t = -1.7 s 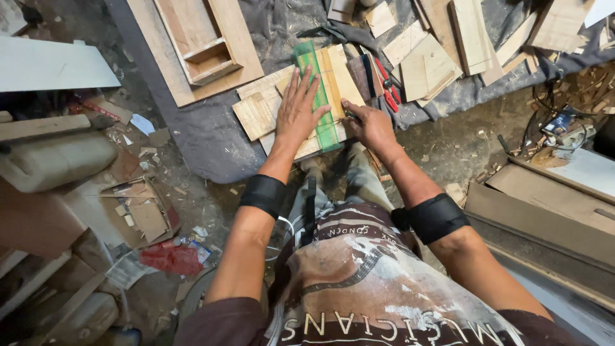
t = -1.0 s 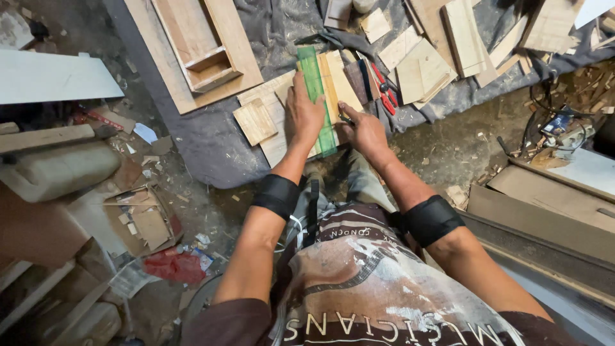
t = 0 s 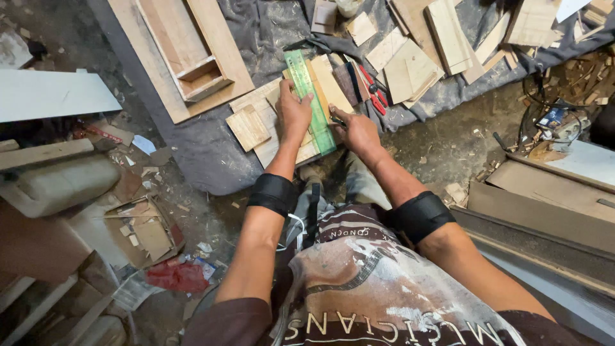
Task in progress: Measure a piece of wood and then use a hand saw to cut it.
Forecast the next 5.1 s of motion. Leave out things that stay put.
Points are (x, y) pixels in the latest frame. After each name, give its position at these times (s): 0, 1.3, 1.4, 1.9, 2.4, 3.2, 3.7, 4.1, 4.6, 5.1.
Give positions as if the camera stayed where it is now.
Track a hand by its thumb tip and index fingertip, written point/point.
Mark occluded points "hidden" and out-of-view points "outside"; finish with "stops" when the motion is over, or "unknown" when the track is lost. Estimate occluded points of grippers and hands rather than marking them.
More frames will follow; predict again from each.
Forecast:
left hand: (311, 95)/(294, 85) (309, 94)/(294, 97) (309, 94)/(295, 99) (309, 94)/(294, 100) (311, 95)/(292, 93) (323, 100)/(297, 79) stops

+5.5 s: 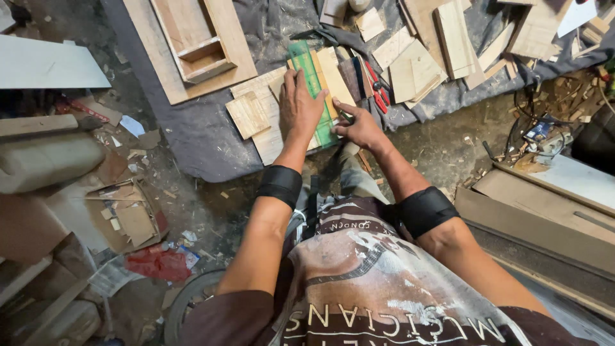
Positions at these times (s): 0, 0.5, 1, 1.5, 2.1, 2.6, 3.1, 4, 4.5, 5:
dark marking pen: (345, 116) (345, 117) (344, 117) (342, 114) (342, 113) (344, 116) (337, 74) (331, 73) (326, 83) (340, 98)
left hand: (327, 94)/(302, 70) (326, 93)/(300, 69) (325, 95)/(304, 74) (284, 90)/(303, 75) (276, 96)/(303, 74) (321, 114)/(305, 78) (320, 115)/(312, 77) (313, 110)/(312, 78) (307, 101)/(312, 78) (310, 110)/(312, 77)
right hand: (335, 130)/(334, 100) (335, 129)/(333, 100) (332, 128)/(334, 101) (332, 126)/(333, 99) (333, 125)/(335, 97) (333, 124)/(334, 97) (340, 84)/(341, 77) (331, 72)/(328, 70) (328, 88)/(323, 83) (341, 106)/(336, 100)

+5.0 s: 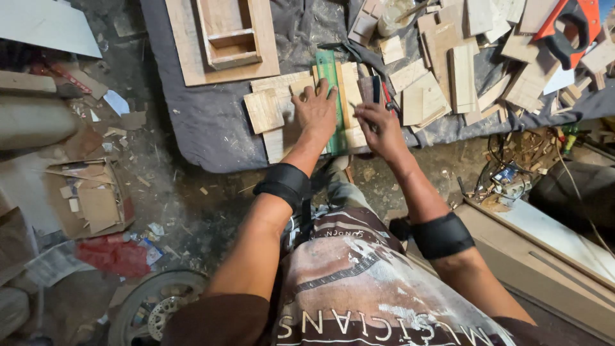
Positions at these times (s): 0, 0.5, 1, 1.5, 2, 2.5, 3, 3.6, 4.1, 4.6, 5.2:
green transparent ruler: (332, 102) (332, 101) (332, 101) (332, 102) (333, 102) (426, 115) (444, 55) stops
yellow rectangular wood piece: (336, 97) (336, 97) (336, 97) (336, 97) (336, 97) (336, 97) (336, 97) (328, 93) (317, 104) (345, 98) outside
small pale wood block: (263, 111) (263, 111) (263, 111) (263, 111) (263, 111) (263, 111) (263, 111) (250, 112) (283, 99) (298, 117) (317, 12)
thin yellowish plywood square: (350, 101) (350, 101) (350, 101) (350, 101) (350, 101) (350, 101) (350, 101) (307, 106) (293, 120) (310, 112) (320, 4)
dark marking pen: (361, 111) (351, 100) (360, 116) (358, 129) (356, 139) (476, 145) (415, 127) (341, 105) (323, 120) (354, 119) (374, 13)
left hand: (325, 119)/(333, 89) (325, 109)/(333, 87) (326, 110)/(332, 88) (332, 123)/(333, 87) (338, 122)/(329, 91) (299, 133)/(292, 127) (278, 140)/(257, 130) (266, 132)/(225, 105) (286, 125)/(261, 85) (304, 137)/(282, 101) (331, 36)/outside
right hand: (361, 119)/(357, 113) (353, 106)/(350, 100) (361, 123)/(357, 115) (357, 130)/(356, 125) (346, 145)/(352, 143) (459, 146)/(459, 144) (418, 122)/(417, 115) (323, 119)/(350, 92) (309, 134)/(335, 117) (338, 126)/(357, 103) (352, 24)/outside

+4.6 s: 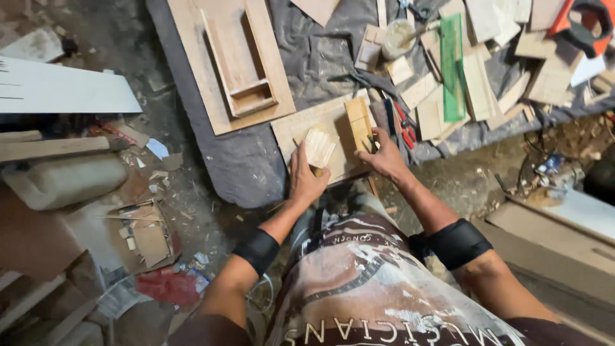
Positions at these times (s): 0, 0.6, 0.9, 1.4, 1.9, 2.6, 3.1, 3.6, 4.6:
yellow rectangular wood piece: (360, 125) (361, 20) (348, 132) (330, 153) (331, 154) (341, 145) (346, 138) (344, 139) (324, 161)
small pale wood block: (318, 148) (324, 51) stops
thin yellowish plywood square: (329, 144) (327, 44) (333, 43) stops
dark marking pen: (372, 143) (375, 50) (366, 145) (378, 177) (408, 148) hidden hidden hidden hidden
hand saw with orange handle: (583, 24) (583, 24) (583, 24) hidden hidden hidden hidden hidden (306, 318)
left hand: (326, 168)/(301, 140) (339, 75)/(299, 45) (322, 152)/(315, 140) (294, 161)/(293, 144) (319, 160)/(340, 147) (320, 152)/(332, 133) (330, 167)/(335, 144) (342, 147)/(325, 118) (310, 176)/(330, 132)
right hand: (357, 153)/(373, 127) (356, 64)/(376, 31) (361, 158)/(370, 129) (366, 179)/(381, 166) (404, 155)/(411, 146) (517, 84)/(552, 71) unknown

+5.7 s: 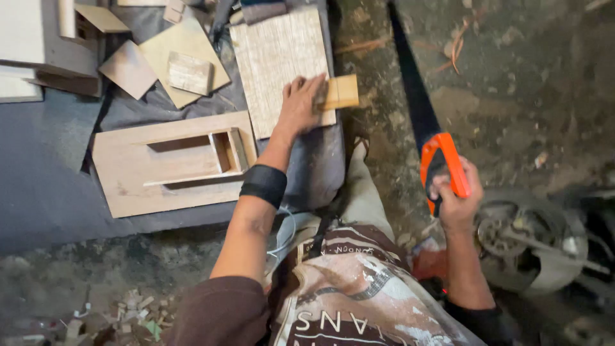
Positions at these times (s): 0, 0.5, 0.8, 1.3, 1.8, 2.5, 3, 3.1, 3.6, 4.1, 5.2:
yellow rectangular wood piece: (330, 93) (334, 93) (331, 93) (329, 95) (329, 94) (329, 119) (235, 164) (236, 166) (248, 143) (293, 99) (278, 131)
hand saw with orange handle: (442, 171) (375, 194) (366, 200) (357, 207) (358, 207) (385, 197) (304, 118) (294, 119) (298, 134) stops
left hand: (317, 109)/(322, 73) (328, 93)/(323, 75) (328, 93)/(325, 80) (331, 84)/(320, 82) (327, 85)/(319, 81) (331, 137)/(312, 117) (254, 182)/(208, 160) (256, 182)/(208, 165) (261, 169)/(219, 175) (252, 183)/(226, 189) (218, 177)/(203, 175)
right hand: (439, 176)/(449, 160) (373, 205)/(383, 181) (363, 209)/(373, 188) (355, 215)/(366, 197) (359, 216)/(368, 195) (380, 195)/(395, 179) (303, 130)/(298, 102) (299, 136)/(285, 108) (258, 114)/(252, 109) (256, 85)/(256, 93) (231, 134)/(231, 127)

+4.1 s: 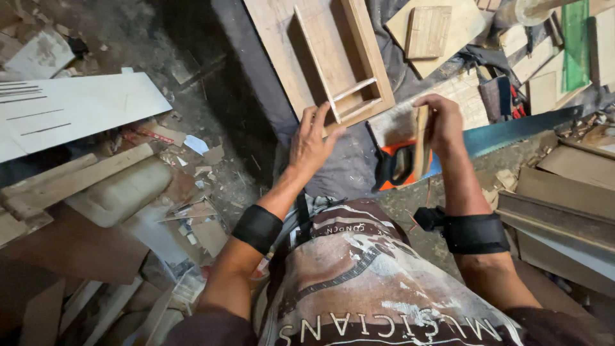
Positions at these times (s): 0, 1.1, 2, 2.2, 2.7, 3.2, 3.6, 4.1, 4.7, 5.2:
yellow rectangular wood piece: (422, 141) (395, 139) (417, 131) (433, 124) (403, 144) (394, 145) (395, 146) (393, 146) (389, 144) (403, 144)
left hand: (340, 130)/(326, 103) (330, 84)/(327, 65) (319, 80)/(314, 63) (312, 101)/(309, 100) (338, 114)/(332, 118) (337, 112)/(335, 123) (330, 111)/(325, 118) (331, 122)/(337, 77) stops
right hand: (430, 101)/(420, 100) (381, 88)/(384, 83) (437, 76)/(426, 85) (461, 97)/(449, 87) (398, 95)/(391, 90) (381, 95)/(378, 100) (383, 95)/(381, 98) (372, 116)/(393, 74) (367, 112)/(387, 81) (386, 109)/(403, 82)

